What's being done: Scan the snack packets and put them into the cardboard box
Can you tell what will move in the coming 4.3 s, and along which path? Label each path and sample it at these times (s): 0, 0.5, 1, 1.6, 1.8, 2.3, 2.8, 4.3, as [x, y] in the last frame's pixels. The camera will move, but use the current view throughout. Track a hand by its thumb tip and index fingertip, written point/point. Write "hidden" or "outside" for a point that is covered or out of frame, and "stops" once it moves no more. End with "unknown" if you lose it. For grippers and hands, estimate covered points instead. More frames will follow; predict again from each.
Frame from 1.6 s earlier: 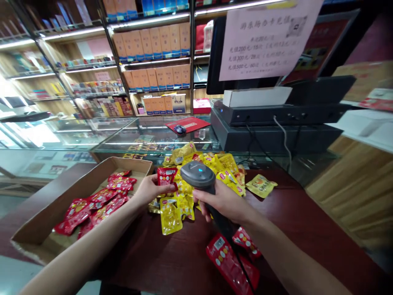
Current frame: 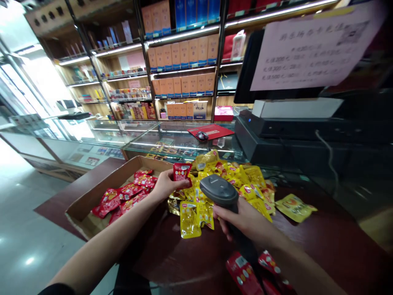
handheld barcode scanner: [222, 196] [222, 195] [231, 191] [242, 186] [235, 188] [220, 194] [218, 196] [218, 198]
small red snack packet: [182, 172] [104, 173] hidden hidden hidden hidden hidden hidden
long red snack packet: [246, 276] [246, 276] [246, 276] [233, 260] [214, 221] [193, 187] [192, 188] hidden
left hand: [190, 182]/[186, 177] [120, 164]/[117, 157] [189, 198]/[187, 186] [228, 262]/[233, 241] [203, 220]/[213, 213] [195, 186]/[193, 183] [196, 186]/[196, 181] [124, 158]/[125, 153]
right hand: [209, 208]/[218, 214] [209, 207]/[217, 214] [219, 203]/[225, 210] [231, 201]/[235, 207] [224, 201]/[228, 207] [212, 206]/[215, 205] [209, 211]/[212, 209] [206, 208]/[214, 214]

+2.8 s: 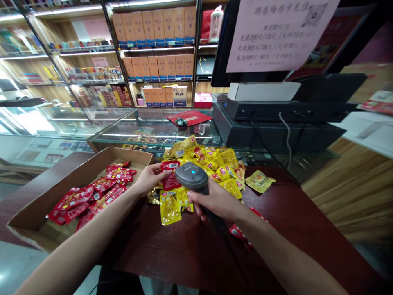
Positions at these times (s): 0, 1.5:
left hand: [174, 172]/[174, 168] [80, 149]/[84, 143]

